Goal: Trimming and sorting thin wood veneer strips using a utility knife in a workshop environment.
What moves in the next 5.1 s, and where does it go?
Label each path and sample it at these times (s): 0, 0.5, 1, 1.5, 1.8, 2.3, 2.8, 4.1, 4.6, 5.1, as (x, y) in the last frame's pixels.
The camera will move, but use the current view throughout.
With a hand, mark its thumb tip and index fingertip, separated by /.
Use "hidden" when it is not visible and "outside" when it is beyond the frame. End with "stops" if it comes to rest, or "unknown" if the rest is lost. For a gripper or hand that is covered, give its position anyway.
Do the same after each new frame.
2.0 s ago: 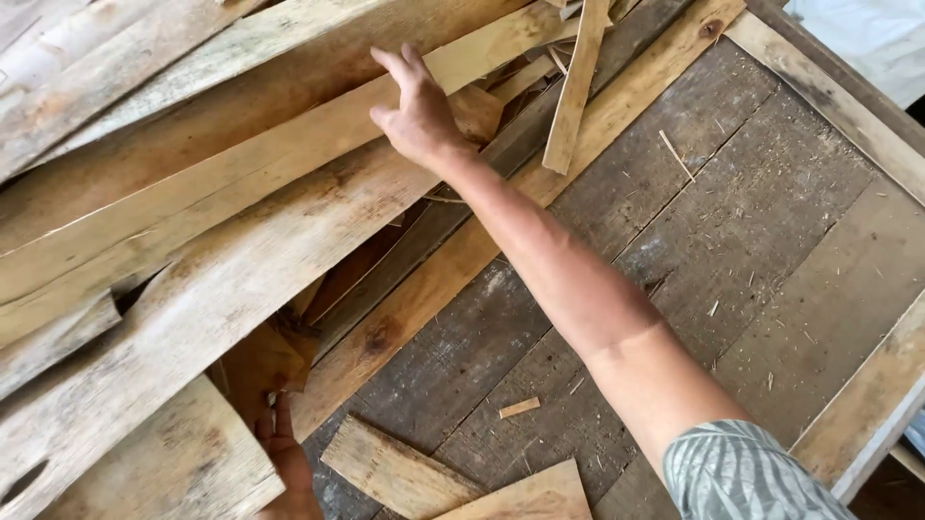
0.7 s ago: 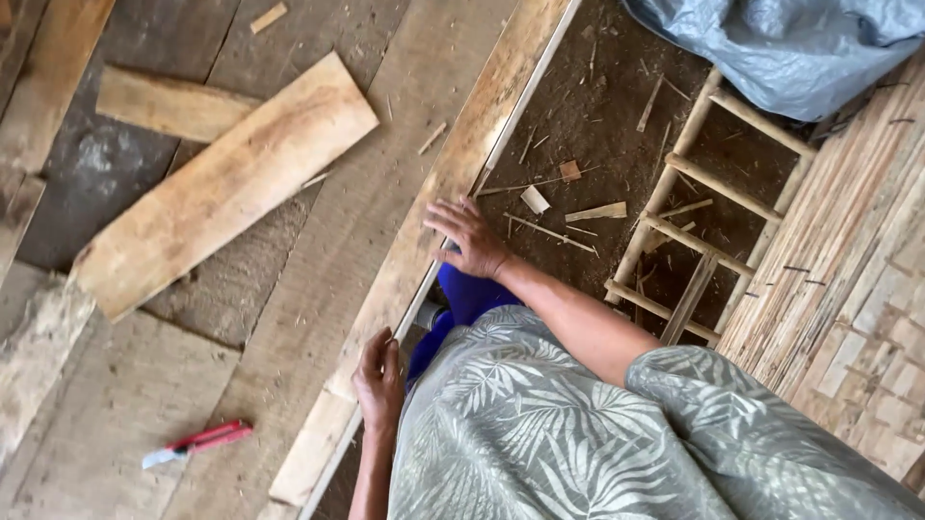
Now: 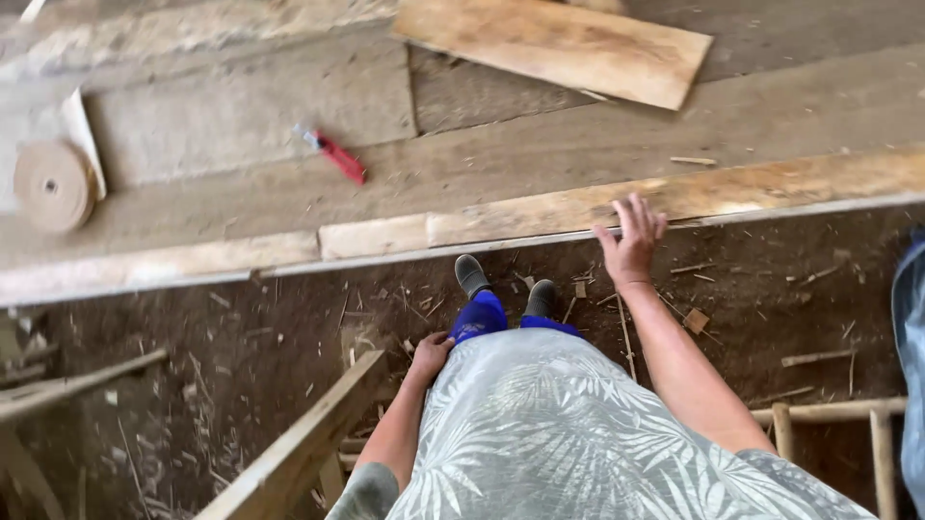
left hand: (456, 337)/(452, 331) (421, 353)/(423, 369) (351, 352)/(357, 362) (305, 332)/(311, 339) (258, 334)/(270, 340) (148, 341)/(158, 339) outside outside outside outside
right hand: (591, 226)/(612, 202) (598, 226)/(615, 199) (460, 237)/(481, 209) (333, 231)/(324, 195) (275, 243)/(269, 210) (167, 223)/(163, 195) (106, 215)/(101, 193) outside outside outside

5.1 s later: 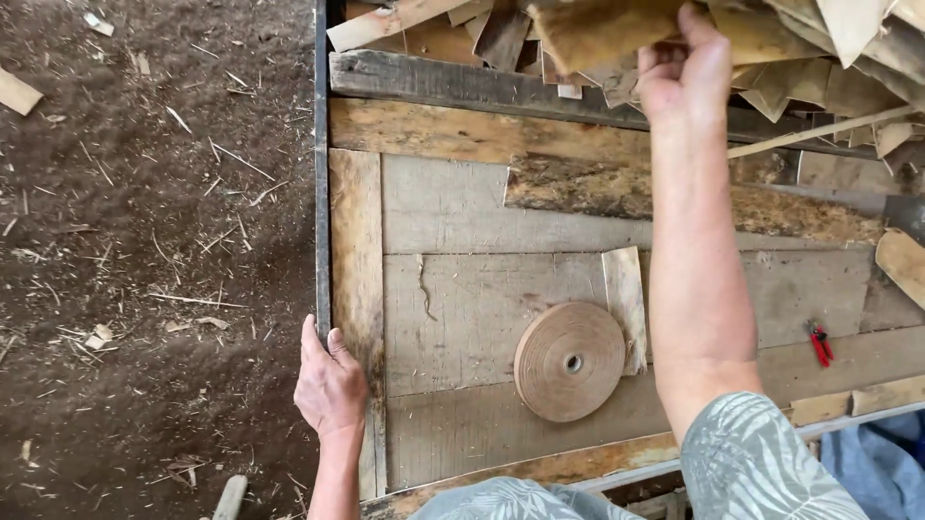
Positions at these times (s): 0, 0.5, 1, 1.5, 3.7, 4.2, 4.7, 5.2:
stack of long veneer sheets: (752, 29) outside (676, 19) (876, 41) outside stops
right hand: (676, 13)/(686, 11) (629, 72)/(634, 61) (633, 97)/(641, 99) (766, 34)/(752, 32) (563, 423)/(610, 388) (567, 429)/(614, 392) (563, 423)/(609, 387) (568, 425)/(600, 392)

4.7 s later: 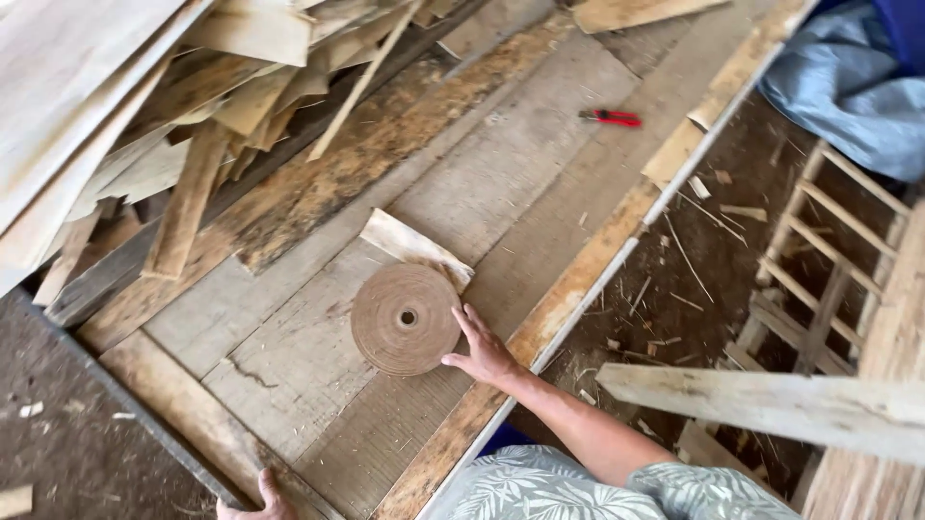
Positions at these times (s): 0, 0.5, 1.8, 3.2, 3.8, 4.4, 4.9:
stack of long veneer sheets: (159, 79) (159, 79) (159, 79) (159, 79) (159, 79) outside outside
left hand: (268, 467)/(222, 500) (263, 467)/(218, 496) outside/(417, 515) (470, 327)/(463, 320) (471, 127)/(440, 140) outside/(382, 16) outside
right hand: (442, 361)/(455, 305) (458, 358)/(454, 314) (458, 446)/(451, 393) (522, 236)/(510, 225) (525, 82)/(519, 83) outside outside

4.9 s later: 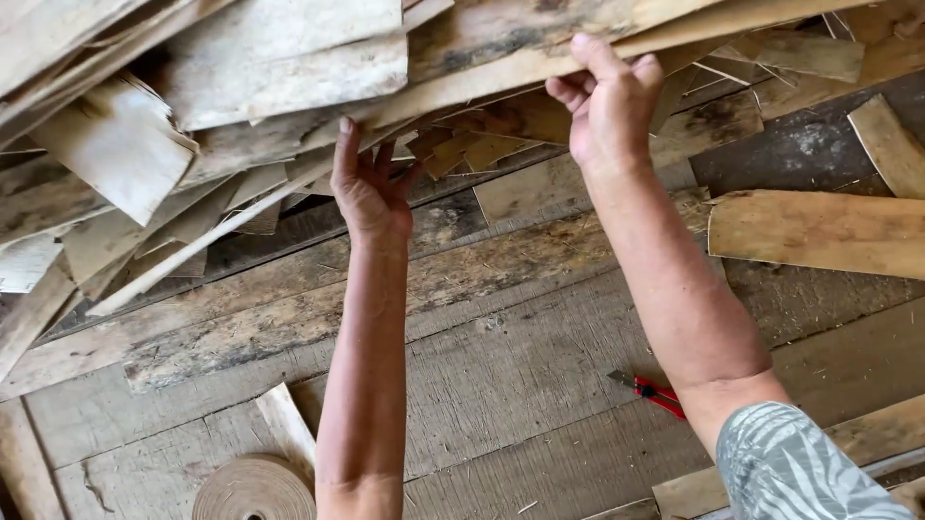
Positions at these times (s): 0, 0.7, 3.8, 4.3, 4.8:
stack of long veneer sheets: (332, 65) (286, 91) (302, 86) (309, 86) (293, 76)
left hand: (347, 125)/(363, 122) (342, 80)/(350, 88) (200, 175)/(203, 148) (276, 239)/(275, 209) unknown
right hand: (581, 44)/(601, 55) (487, 142)/(487, 116) (262, 206)/(261, 185) (242, 212)/(229, 184) (192, 183)/(172, 137)

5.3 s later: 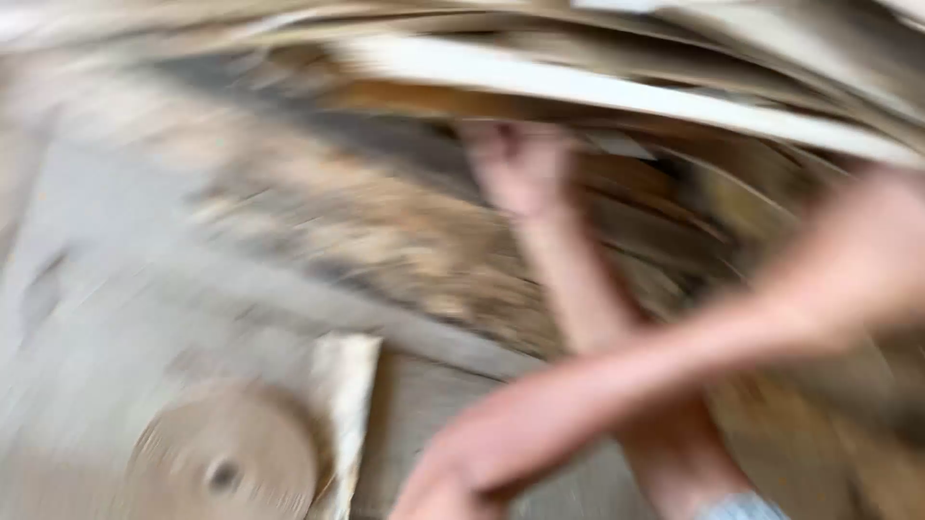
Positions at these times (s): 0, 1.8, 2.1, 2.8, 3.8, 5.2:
stack of long veneer sheets: (679, 65) hidden hidden (840, 16) (840, 16) outside
right hand: (516, 118)/(516, 109) outside outside outside outside outside

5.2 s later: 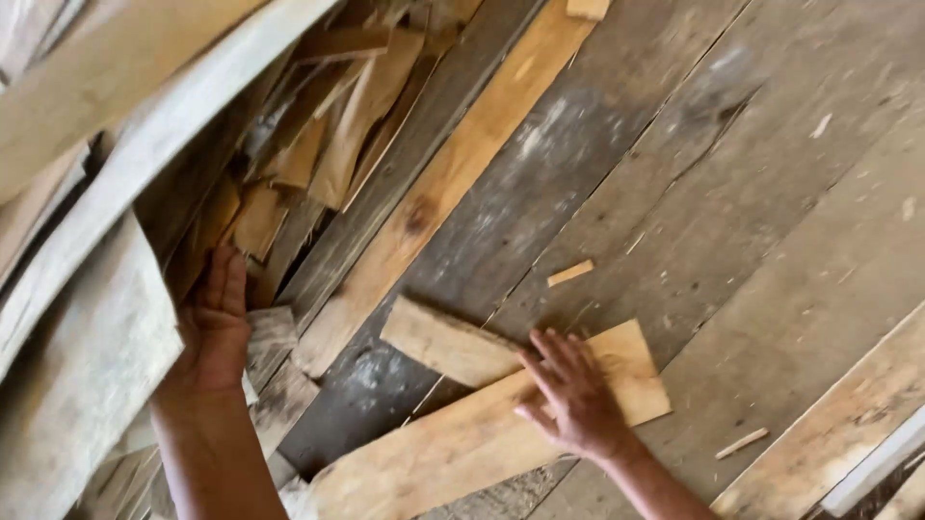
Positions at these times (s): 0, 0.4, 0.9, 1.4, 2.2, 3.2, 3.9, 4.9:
narrow tan veneer strip: (587, 9) (587, 9) (587, 9) (587, 9) (587, 9) (587, 9) (587, 9) outside
stack of long veneer sheets: (101, 202) (166, 211) (228, 143) stops
left hand: (129, 305)/(174, 262) (271, 317)/(303, 275) (468, 431)/(442, 396) (827, 385)/(763, 359) (855, 315)/(777, 309) outside outside outside
right hand: (514, 410)/(518, 353) (514, 413)/(521, 353) (530, 427)/(531, 365) outside/(884, 271) outside outside outside outside

